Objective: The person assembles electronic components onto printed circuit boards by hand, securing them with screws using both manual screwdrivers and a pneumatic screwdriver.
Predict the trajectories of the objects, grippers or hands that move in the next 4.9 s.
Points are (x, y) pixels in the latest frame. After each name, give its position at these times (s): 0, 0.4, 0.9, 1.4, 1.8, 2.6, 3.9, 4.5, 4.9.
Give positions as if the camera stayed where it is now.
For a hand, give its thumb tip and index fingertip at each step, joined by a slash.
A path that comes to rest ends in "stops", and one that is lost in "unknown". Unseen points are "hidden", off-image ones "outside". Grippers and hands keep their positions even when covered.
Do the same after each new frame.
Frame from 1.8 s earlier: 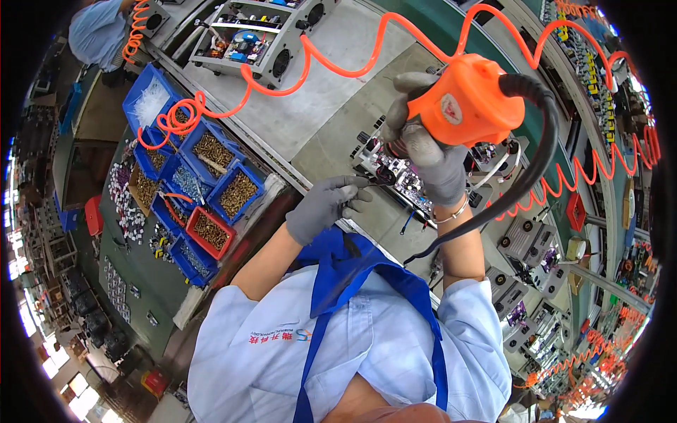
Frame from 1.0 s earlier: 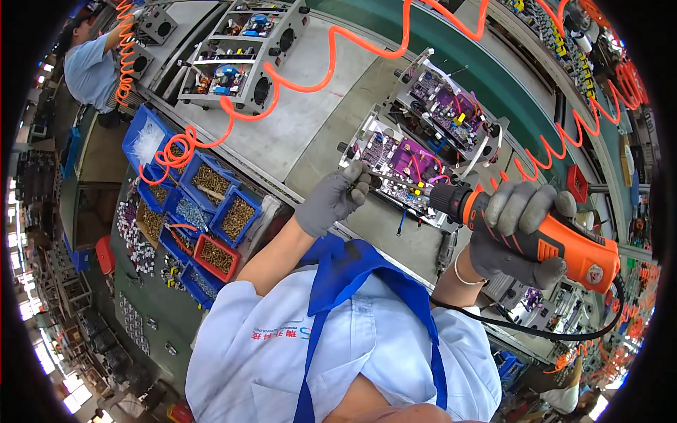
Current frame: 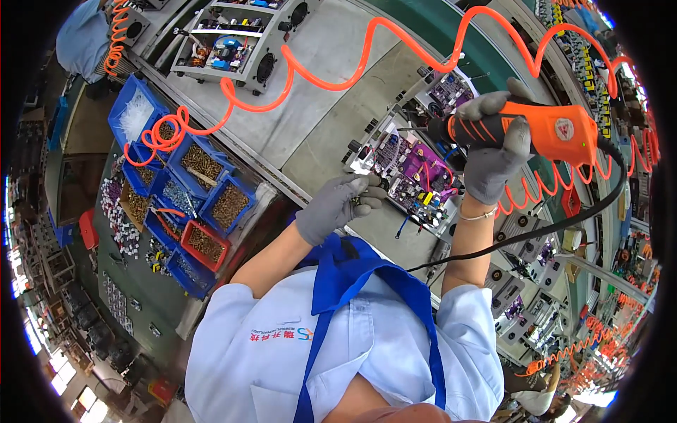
orange power screwdriver: (516, 130) (506, 116) (493, 78) (538, 325) (522, 344) (530, 301) (536, 316) (522, 318) (519, 315)
handful of small screws: (355, 201) (352, 205) (361, 210) (369, 216) (390, 244) hidden hidden (372, 221) (375, 221)
left hand: (363, 181)/(377, 180) (362, 185)/(376, 187) (358, 192)/(371, 192) (381, 192)/(394, 196) (404, 221)/(410, 237) (405, 204)/(407, 210) (392, 212)/(400, 212) (385, 201)/(392, 208) (383, 198)/(390, 209)
right hand: (518, 121)/(511, 83) (493, 103)/(488, 71) (469, 77)/(451, 46) (540, 365)/(579, 312) (523, 375)/(554, 336) (529, 311)/(546, 269) (531, 341)/(553, 279) (525, 357)/(554, 298) (525, 349)/(553, 292)

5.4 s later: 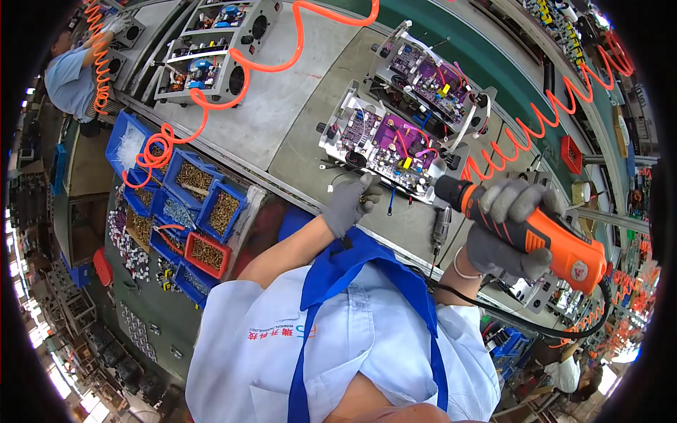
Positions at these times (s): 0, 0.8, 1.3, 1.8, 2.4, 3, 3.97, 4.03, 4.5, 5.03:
orange power screwdriver: (526, 227) (485, 150) (459, 93) (521, 200) (521, 244) (517, 225) (450, 144) (447, 140) (513, 210) (539, 260)
handful of small screws: (364, 198) hidden hidden hidden (350, 193) (351, 196) (356, 223) (353, 223) (338, 210) (357, 199)
left hand: (370, 172)/(377, 183) (374, 169)/(381, 174) (365, 183)/(376, 184) (353, 177)/(366, 173) (351, 164)/(363, 178) (350, 169)/(368, 179) (364, 199)/(379, 202) (359, 201)/(375, 204) (345, 186)/(360, 183) (367, 171)/(377, 180)
right hand: (547, 263)/(556, 184) (484, 153)/(474, 98) (428, 106)/(411, 70) (539, 249)/(533, 152) (542, 285)/(561, 207) (545, 262)/(548, 176) (412, 170)/(397, 115) (406, 160)/(391, 111) (512, 259)/(502, 169) (553, 307)/(579, 240)

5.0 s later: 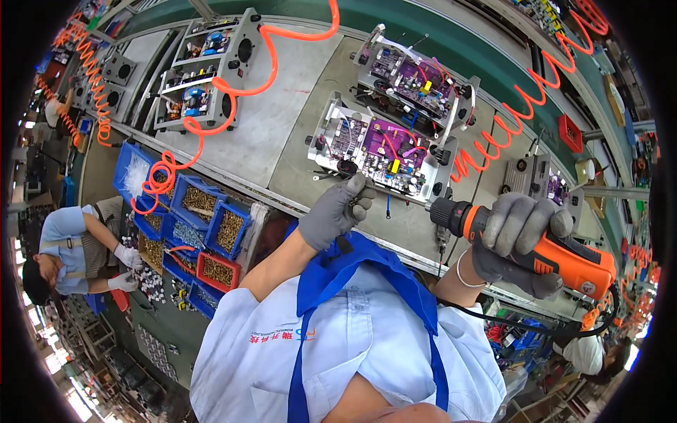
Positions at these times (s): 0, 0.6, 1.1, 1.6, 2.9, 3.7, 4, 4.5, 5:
orange power screwdriver: (529, 243) (540, 203) (525, 172) (518, 140) (532, 86) (529, 77) (529, 77) (527, 71) (538, 76)
left hand: (356, 177)/(368, 185) (385, 188)/(401, 194) (382, 188)/(393, 196) (370, 169)/(382, 172) (428, 101)/(433, 86) (423, 99)/(421, 90) (421, 99)/(419, 91) (422, 101)/(421, 92) (415, 99)/(420, 97)
right hand: (551, 293)/(569, 216) (543, 220)/(539, 156) (509, 179)/(498, 134) (514, 162)/(486, 108) (524, 75)/(519, 57) (522, 65)/(514, 50) (520, 64)/(513, 50) (514, 61)/(510, 47) (538, 75)/(517, 43)

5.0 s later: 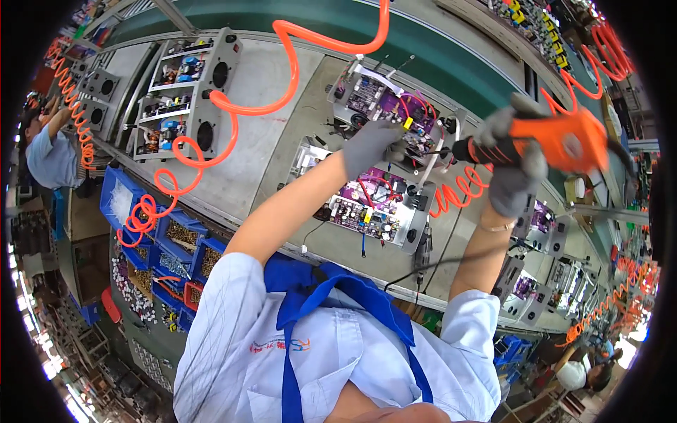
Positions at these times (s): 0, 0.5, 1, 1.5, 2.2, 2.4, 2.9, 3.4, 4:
orange power screwdriver: (534, 145) (534, 223) (528, 229) (534, 249) (542, 238) (553, 206) (504, 86) (477, 64) (447, 34)
handful of small screws: hidden (347, 179) (346, 180) (345, 180) (354, 171) (366, 149) hidden hidden hidden
left hand: (395, 138)/(401, 133) (358, 154)/(374, 167) (357, 162)/(372, 157) (355, 160)/(367, 161) (361, 141)/(378, 153) (371, 117)/(388, 130) (376, 128)/(372, 126) stops
right hand: (535, 148)/(516, 96) (564, 273)/(578, 185) (559, 286)/(579, 200) (558, 308)/(583, 222) (572, 288)/(592, 201) (594, 264)/(601, 171) (502, 78)/(491, 45) (464, 52)/(458, 33) (433, 25)/(428, 16)

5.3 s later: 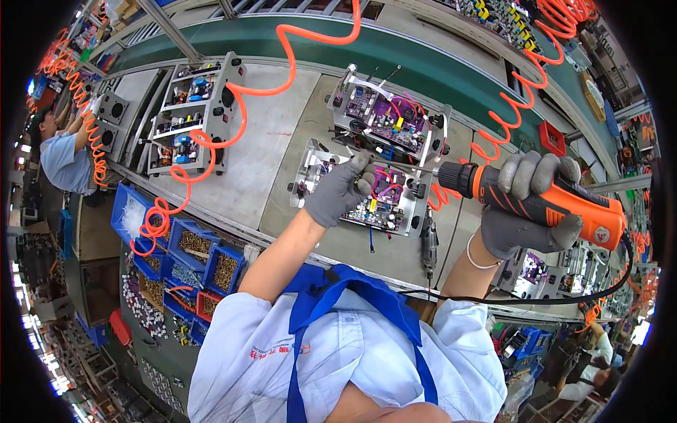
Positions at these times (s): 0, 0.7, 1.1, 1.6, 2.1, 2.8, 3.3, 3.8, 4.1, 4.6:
orange power screwdriver: (534, 199) (533, 142) (498, 100) (495, 91) (480, 70) (512, 175) (497, 132) (427, 76) (423, 73) (410, 54)
handful of small screws: hidden (385, 164) hidden hidden hidden (343, 185) (349, 169) hidden hidden hidden
left hand: (358, 152)/(369, 159) (387, 135)/(402, 153) (380, 156)/(391, 158) (383, 155)/(394, 158) (359, 162)/(376, 164) (341, 153)/(359, 163) (344, 140)/(361, 149) (353, 162)/(366, 158) (353, 158)/(367, 162) (352, 156)/(365, 159)
right hand: (577, 232)/(572, 156) (570, 155)/(547, 100) (487, 91)/(485, 74) (484, 82)/(480, 69) (470, 64)/(464, 54) (561, 207)/(554, 125) (550, 149)/(523, 80) (416, 69)/(412, 50) (411, 67)/(407, 50) (387, 53)/(383, 42)

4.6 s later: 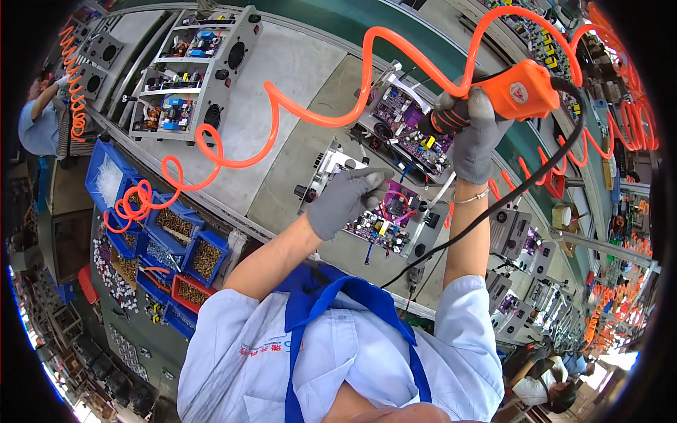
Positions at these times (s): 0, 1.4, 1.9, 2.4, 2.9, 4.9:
orange power screwdriver: (495, 102) (546, 156) (510, 118) (503, 102) (490, 76) (544, 185)
left hand: (378, 174)/(388, 177) (393, 113)/(392, 107) (389, 111)/(390, 111) (388, 112)/(388, 113) (389, 113)/(389, 111) (394, 115)/(401, 118)
right hand: (472, 89)/(468, 71) (555, 154)/(546, 108) (494, 104)/(494, 78) (481, 88)/(478, 68) (473, 77)/(471, 55) (569, 212)/(569, 153)

